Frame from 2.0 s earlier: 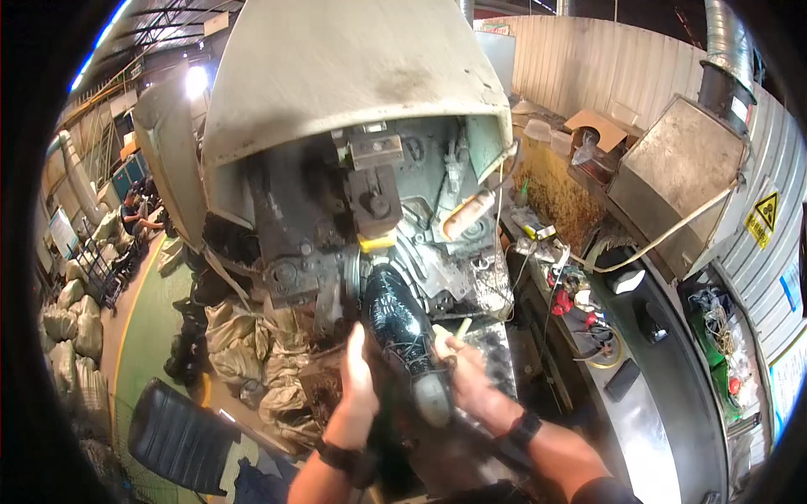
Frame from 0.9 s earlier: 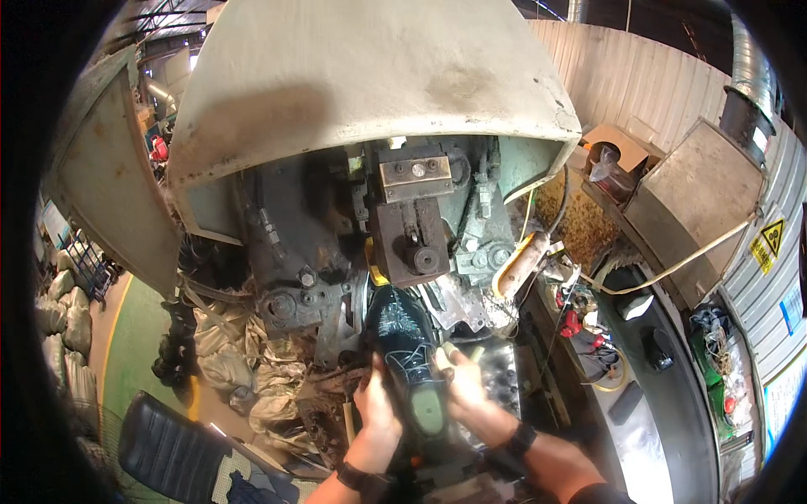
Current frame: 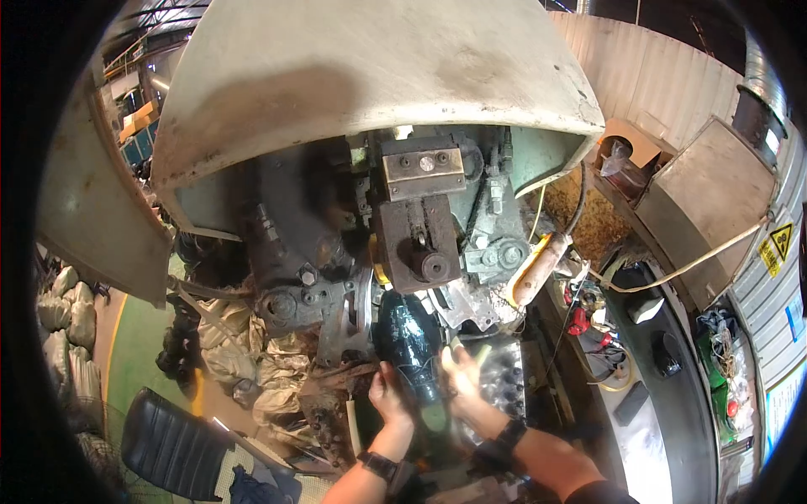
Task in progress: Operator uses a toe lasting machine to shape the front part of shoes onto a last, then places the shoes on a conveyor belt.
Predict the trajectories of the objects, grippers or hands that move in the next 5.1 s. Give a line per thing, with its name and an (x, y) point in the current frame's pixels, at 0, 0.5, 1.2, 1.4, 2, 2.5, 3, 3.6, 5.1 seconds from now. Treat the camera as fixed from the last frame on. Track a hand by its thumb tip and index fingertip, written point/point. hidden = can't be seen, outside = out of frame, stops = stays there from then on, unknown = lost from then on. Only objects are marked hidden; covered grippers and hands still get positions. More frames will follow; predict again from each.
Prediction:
black lace-up shoe on last: (411, 353) (413, 363) (415, 356) (415, 356) (415, 357) (419, 370) stops
left hand: (380, 361)/(393, 371) (379, 370)/(399, 377) (384, 380)/(408, 367) (385, 381)/(410, 370) (460, 400)/(387, 366) (444, 394)/(382, 364) stops
right hand: (443, 345)/(447, 343) (442, 351)/(443, 347) (449, 364)/(421, 371) (449, 365)/(426, 372) (464, 405)/(464, 393) (475, 399)/(479, 398) (476, 390)/(480, 391) (475, 392)/(477, 389) (481, 388)/(483, 386)

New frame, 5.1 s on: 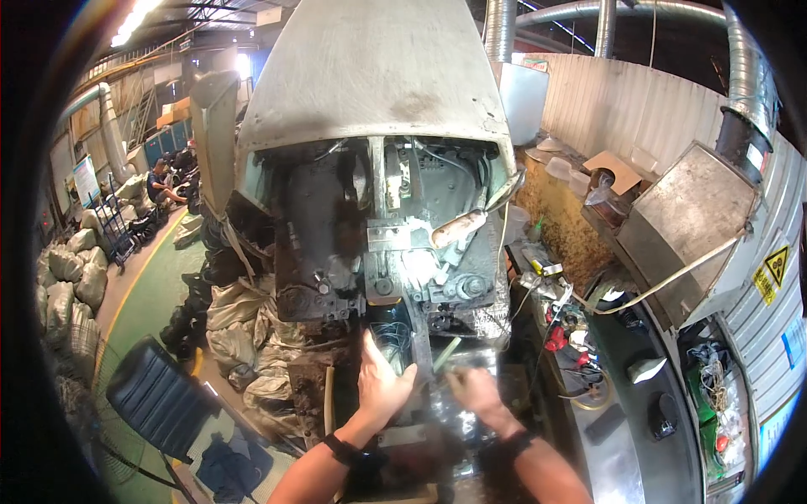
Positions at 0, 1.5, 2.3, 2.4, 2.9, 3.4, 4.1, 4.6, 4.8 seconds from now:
black lace-up shoe on last: (391, 335) (471, 445) outside outside outside stops
black leather shoe upper: (663, 415) (663, 415) (663, 415) (663, 415) (693, 425) (671, 489) (665, 500) (646, 494) (644, 486)
green last with white insole: (647, 369) (647, 369) (647, 369) (647, 369) (647, 369) (641, 394) (626, 465) (611, 472) outside
left hand: (414, 368)/(364, 329) (421, 401)/(459, 380) (597, 440)/(602, 446) (614, 444)/(619, 449) (615, 437)/(618, 438) (627, 410)/(629, 392) (607, 492)/(614, 499) (625, 474)/(616, 481) (624, 470)/(618, 468)
right hand: (450, 375)/(453, 376) (533, 461)/(499, 458) outside outside (663, 452)/(660, 464) outside outside outside outside

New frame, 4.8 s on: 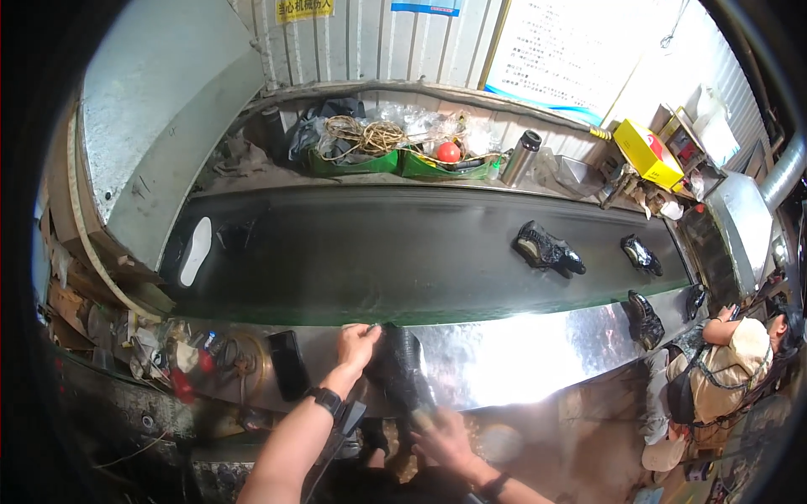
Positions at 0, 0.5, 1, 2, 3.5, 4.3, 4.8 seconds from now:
black leather shoe upper: (401, 370) (398, 388) (347, 420) hidden hidden hidden hidden
green last with white insole: (411, 397) (411, 409) (386, 448) outside outside hidden hidden
left hand: (378, 333)/(373, 335) (391, 355)/(361, 342) (317, 386)/(301, 384) unknown
right hand: (416, 435)/(424, 416) (414, 437)/(426, 399) (370, 406)/(374, 410) outside outside outside/(197, 487) outside

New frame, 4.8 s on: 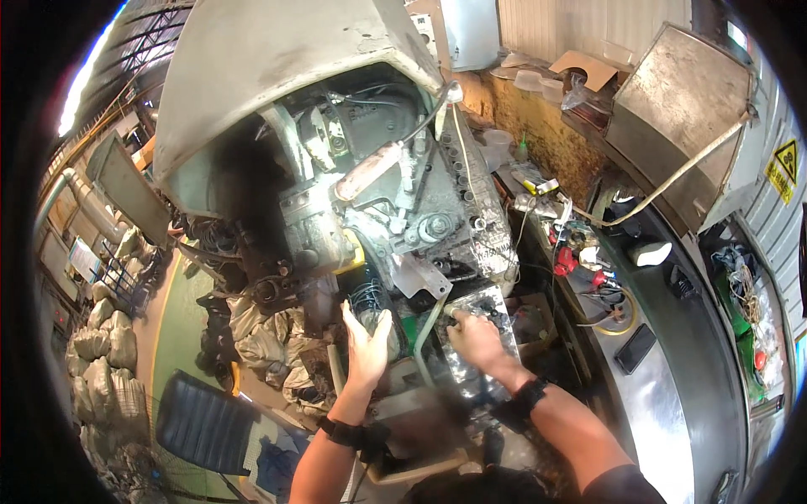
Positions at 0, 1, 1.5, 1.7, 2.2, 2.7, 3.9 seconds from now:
black leather shoe upper: (366, 299) (367, 301) (366, 299) (365, 299) (367, 299) (373, 302) (486, 390)
green last with white insole: (377, 328) (377, 326) (376, 325) (375, 325) (375, 323) (380, 326) (511, 426)
left hand: (384, 315)/(348, 298) (388, 316)/(348, 303) (388, 316)/(348, 302) (386, 316)/(346, 300) (391, 317)/(350, 303) (356, 322)/(352, 305) (460, 325)/(482, 328)
right hand: (450, 329)/(455, 315) (449, 326)/(452, 322) (449, 325)/(451, 322) (448, 324)/(450, 321) (450, 324)/(454, 319) (393, 342)/(422, 282) (498, 467)/(554, 407)

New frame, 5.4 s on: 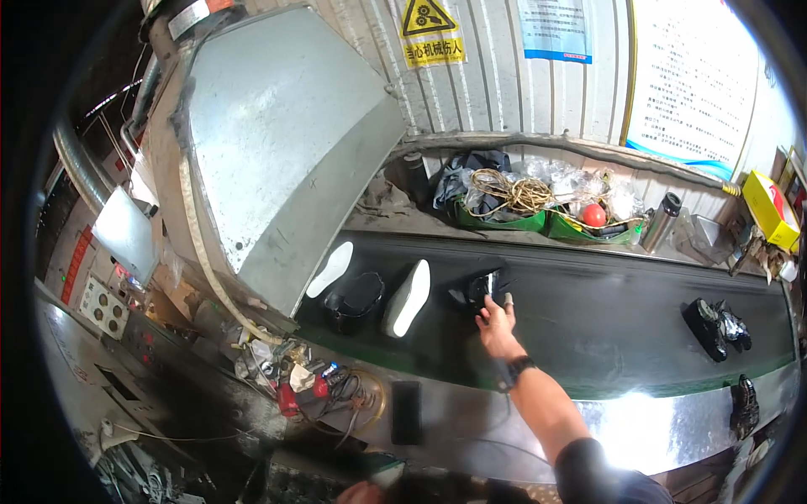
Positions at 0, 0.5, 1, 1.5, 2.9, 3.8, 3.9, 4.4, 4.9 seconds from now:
black leather shoe upper: (483, 290) (537, 433) (567, 441) (556, 452) (469, 459) outside outside outside outside
green last with white insole: (407, 299) (409, 303) (473, 365) (509, 423) outside outside outside outside outside
left hand: (365, 486)/(369, 482) (411, 336)/(390, 317) (465, 400)/(483, 383) (514, 428)/(534, 439) (450, 434)/(433, 438) outside outside outside outside
right hand: (485, 301)/(510, 297) (581, 445)/(571, 434) (593, 481)/(596, 458) (575, 488)/(588, 463) (492, 483)/(505, 453) outside outside outside outside

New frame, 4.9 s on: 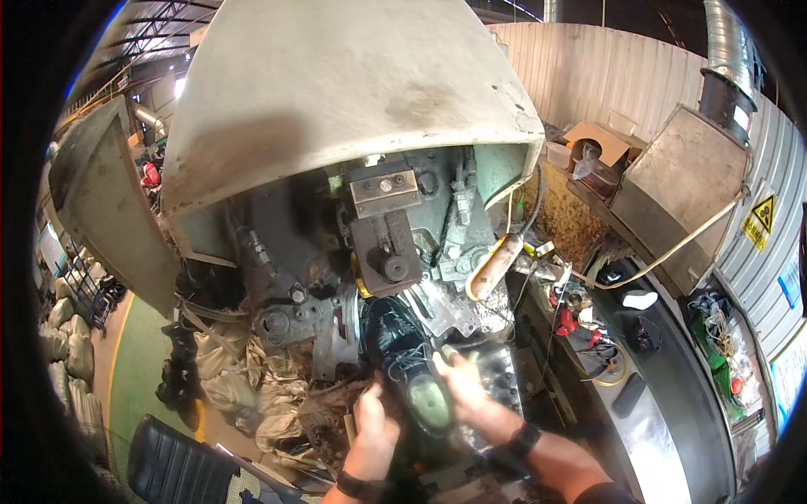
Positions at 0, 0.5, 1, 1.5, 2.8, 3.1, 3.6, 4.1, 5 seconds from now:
black leather shoe upper: (400, 344) (404, 354) (409, 353) (409, 349) (404, 372) stops
green last with white insole: (425, 394) (431, 406) (440, 411) (440, 402) (422, 396) stops
left hand: (379, 377)/(387, 371) (377, 376)/(389, 378) (379, 378)/(394, 375) (380, 375)/(392, 366) (448, 399)/(399, 366) (439, 398)/(390, 365) stops
right hand: (434, 353)/(436, 346) (430, 360)/(444, 341) (440, 362)/(445, 347) (441, 356)/(434, 351) (476, 399)/(474, 387) stops

